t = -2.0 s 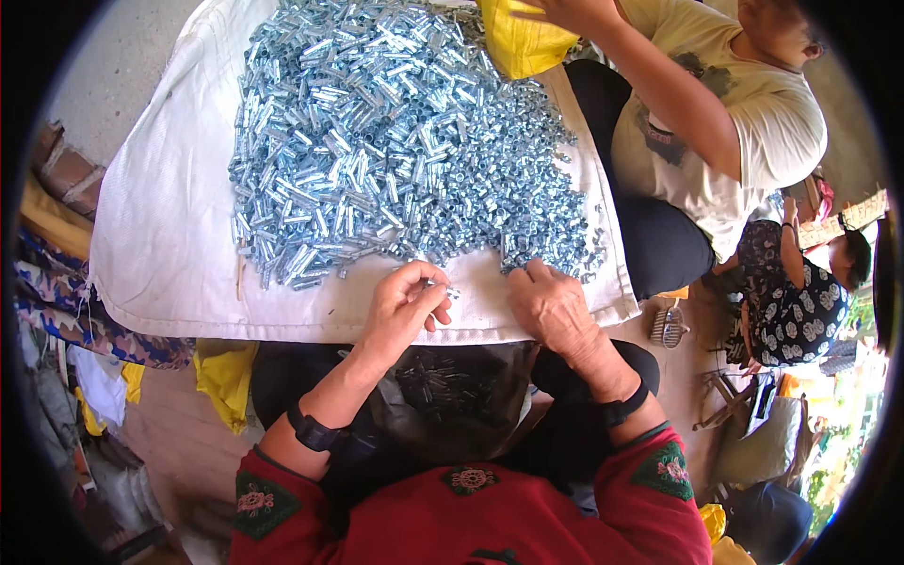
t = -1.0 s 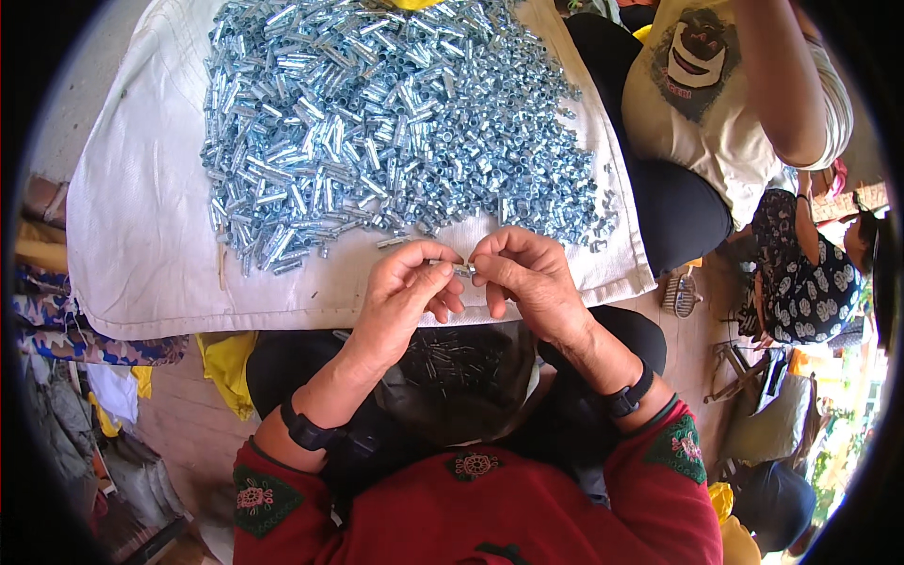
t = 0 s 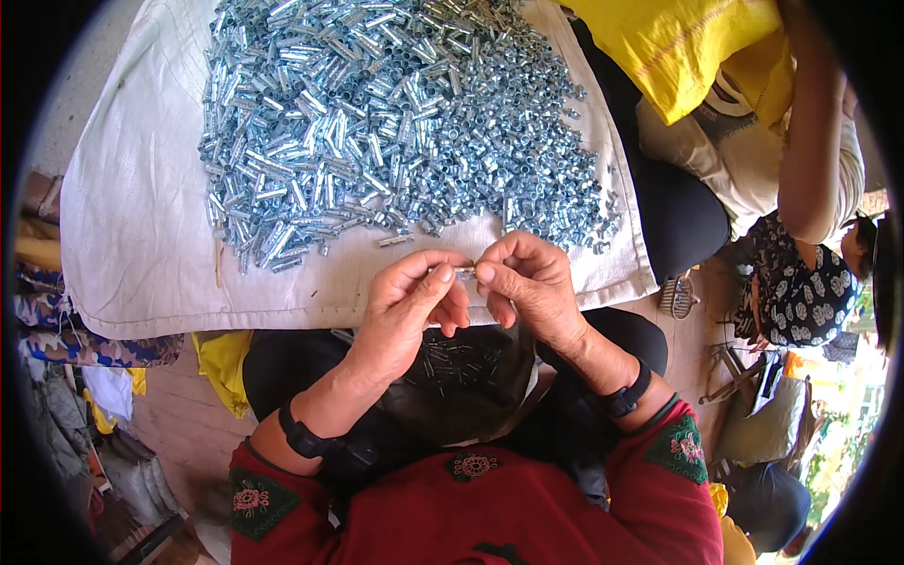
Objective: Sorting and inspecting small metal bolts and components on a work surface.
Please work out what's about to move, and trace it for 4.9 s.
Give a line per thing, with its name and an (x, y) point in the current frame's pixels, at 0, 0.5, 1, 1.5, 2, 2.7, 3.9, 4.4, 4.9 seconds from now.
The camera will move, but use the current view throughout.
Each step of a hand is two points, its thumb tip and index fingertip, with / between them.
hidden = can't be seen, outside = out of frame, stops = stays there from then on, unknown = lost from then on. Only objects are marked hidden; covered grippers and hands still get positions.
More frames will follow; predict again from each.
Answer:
silver metal sleeve: (459, 270) (479, 358) hidden hidden hidden hidden hidden hidden hidden
silver metal sleeve: (394, 240) (394, 240) (403, 245) (411, 250) (436, 262) (441, 271) (479, 336) hidden hidden
left hand: (443, 266)/(467, 265) (473, 349)/(493, 353) (402, 251)/(392, 240) (413, 260)/(408, 249) (436, 264)/(446, 257) (442, 275)/(452, 262) (464, 309)/(469, 289) (481, 221)/(490, 201) (493, 223)/(505, 209)
right hand: (486, 269)/(488, 269) (498, 372)/(500, 352) (510, 243)/(518, 237) (502, 254)/(504, 244) (480, 266)/(474, 259) (471, 260)/(468, 260) (511, 263)/(520, 256) (499, 260)/(496, 239) (501, 263)/(504, 245)

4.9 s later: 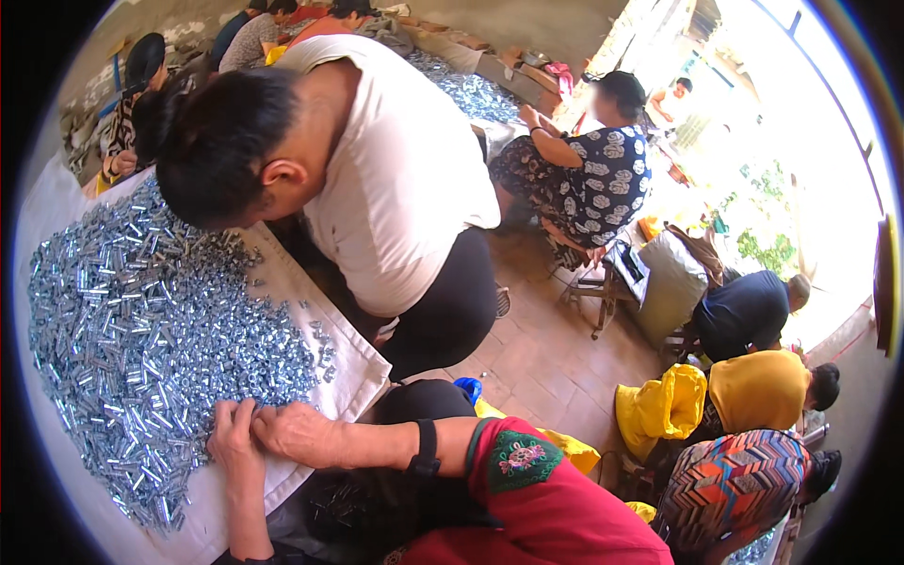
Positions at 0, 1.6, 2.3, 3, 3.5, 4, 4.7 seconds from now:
silver metal sleeve: hidden (255, 438) (257, 442) (315, 537) hidden hidden hidden
small metal cap: hidden (264, 433) (267, 435) (322, 533) hidden hidden hidden
left hand: (253, 417)/(250, 404) (239, 446)/(245, 438) (241, 451)/(252, 439) (254, 496)/(244, 476) (202, 463)/(188, 454) (207, 479)/(198, 467) (211, 459)/(199, 449)
right hand: (280, 438)/(271, 425) (263, 426)/(259, 425) (264, 428)/(262, 426) (273, 457)/(270, 446) (263, 428)/(262, 421) (261, 441)/(255, 433) (246, 452)/(239, 445)

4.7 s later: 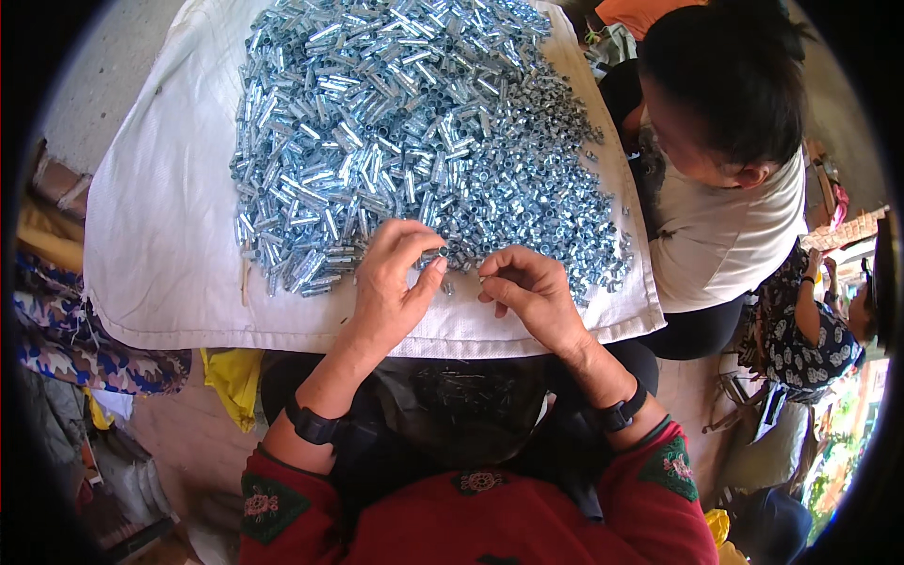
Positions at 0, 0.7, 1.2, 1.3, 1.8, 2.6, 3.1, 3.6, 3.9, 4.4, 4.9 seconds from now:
silver metal sleeve: (427, 260) (448, 265) (457, 277) (456, 278) (456, 279) (449, 338) hidden hidden hidden hidden hidden
silver metal sleeve: hidden hidden hidden hidden hidden hidden (383, 264) (423, 283) (421, 290) (427, 291) (433, 294)
left hand: (442, 264)/(440, 245) (454, 267)/(452, 250) (468, 285)/(471, 269) (467, 285)/(470, 269) (460, 286)/(470, 273) (442, 344)/(438, 335) (380, 289)/(386, 274) (417, 292)/(417, 281) (427, 300)/(429, 280) (431, 299)/(437, 286) (434, 300)/(442, 287)
right hand: (488, 287)/(485, 275) (494, 281)/(490, 269) (490, 272)/(487, 270) (489, 272)/(486, 271) (486, 270)/(486, 272) (459, 341)/(474, 340) (456, 286)/(457, 283) (468, 282)/(465, 281) (466, 280)/(458, 276) (464, 279)/(460, 281) (461, 280)/(461, 284)

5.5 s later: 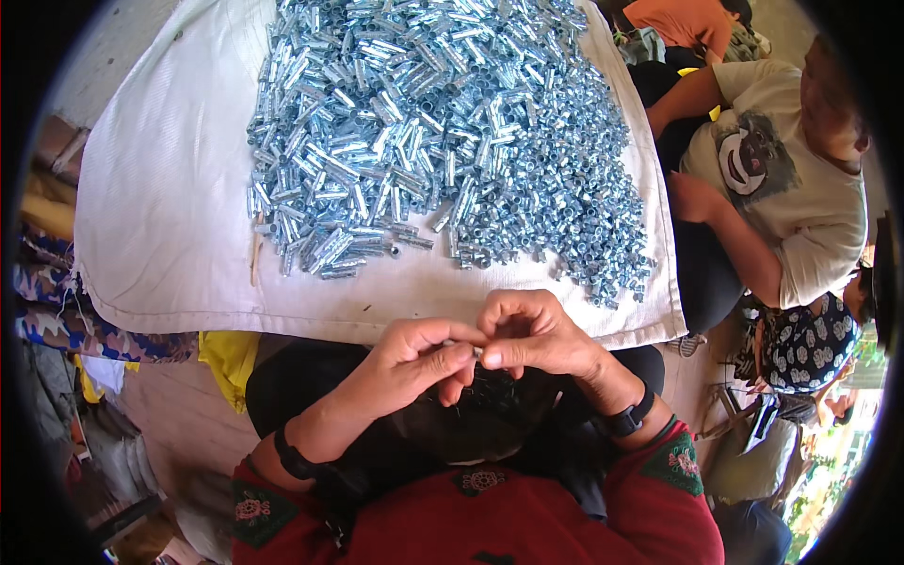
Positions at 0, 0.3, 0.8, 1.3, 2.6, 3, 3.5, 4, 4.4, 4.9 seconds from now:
silver metal sleeve: hidden hidden hidden (416, 261) (453, 295) (465, 369) hidden hidden hidden hidden
silver metal sleeve: hidden hidden hidden hidden hidden hidden hidden (390, 285) (422, 311) (436, 309)
left hand: (468, 352)/(488, 347) (389, 282)/(387, 262) (357, 274)/(353, 259) (414, 272)/(408, 257) (445, 293)/(464, 293) (461, 364)/(479, 369) (372, 296)/(355, 285) (391, 297)/(383, 285) (422, 318)/(429, 305) (429, 307)/(443, 307)
right hand: (484, 356)/(489, 344) (477, 279)/(478, 270) (478, 272)/(479, 269) (477, 286)/(474, 274) (479, 295)/(482, 289) (482, 382)/(487, 359) (493, 270)/(502, 264) (481, 288)/(481, 280) (459, 304)/(459, 304) (460, 302)/(461, 300)

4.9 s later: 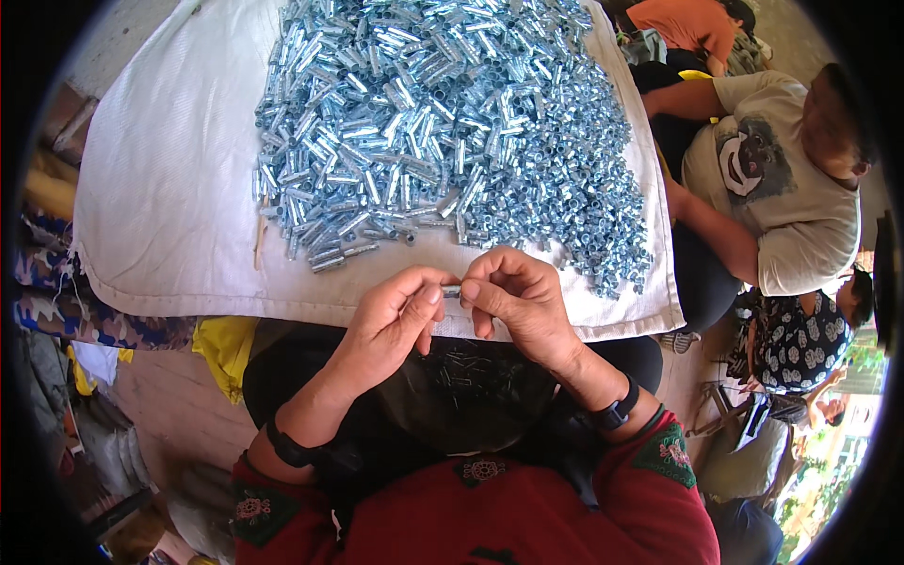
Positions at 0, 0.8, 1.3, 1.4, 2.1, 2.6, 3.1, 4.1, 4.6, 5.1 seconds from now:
silver metal sleeve: (446, 294) (438, 294) (439, 289) (440, 290) (455, 302) (482, 368) hidden hidden hidden hidden
silver metal sleeve: hidden hidden hidden hidden hidden hidden (369, 254) (443, 279) (445, 280) (450, 281)
left hand: (440, 290)/(453, 292) (446, 297)/(452, 290) (440, 292)/(452, 283) (440, 292)/(453, 285) (441, 297)/(462, 297) (472, 366)/(493, 366) (369, 264)/(363, 243) (450, 285)/(450, 271) (454, 288)/(458, 272) (449, 280)/(463, 276)
right hand: (470, 287)/(470, 285) (475, 289)/(471, 282) (475, 295)/(470, 282) (476, 297)/(470, 284) (476, 307)/(483, 303) (502, 385)/(500, 361) (482, 251)/(492, 244) (488, 272)/(479, 264) (485, 272)/(478, 269) (481, 282)/(478, 273)

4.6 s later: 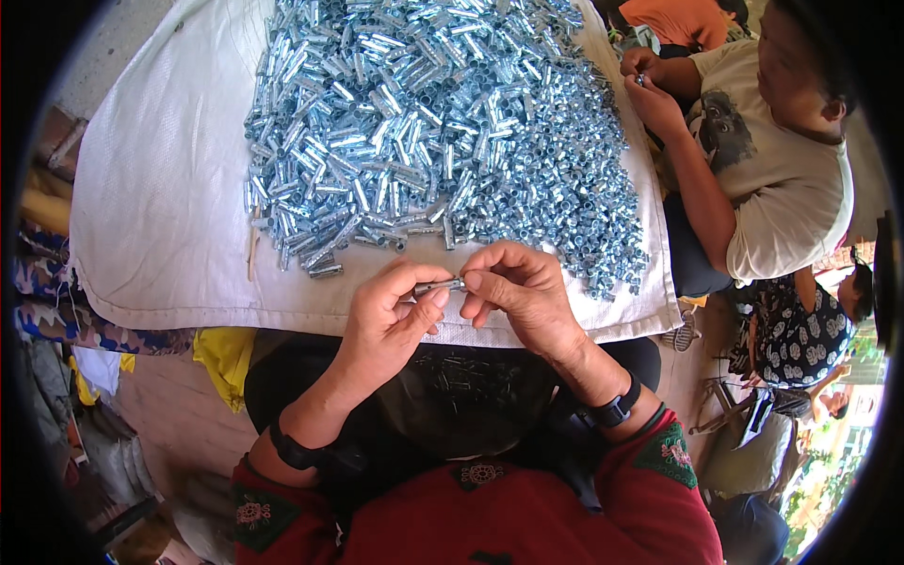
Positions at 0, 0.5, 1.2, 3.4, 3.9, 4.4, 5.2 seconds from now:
silver metal sleeve: (436, 287) (441, 288) (442, 287) (457, 306) (456, 338) hidden hidden
small metal cap: (462, 284) (462, 288) (463, 288) (473, 310) hidden hidden hidden
left hand: (445, 295)/(449, 279) (440, 288)/(454, 282) (436, 285)/(452, 281) (447, 299)/(468, 299) (442, 327)/(465, 334) (460, 275)/(448, 260) (448, 270)/(443, 247)
right hand: (476, 278)/(469, 275) (473, 288)/(469, 279) (474, 291)/(470, 276) (484, 317)/(490, 306) (467, 347)/(484, 331) (486, 269)/(488, 256) (500, 268)/(500, 255)

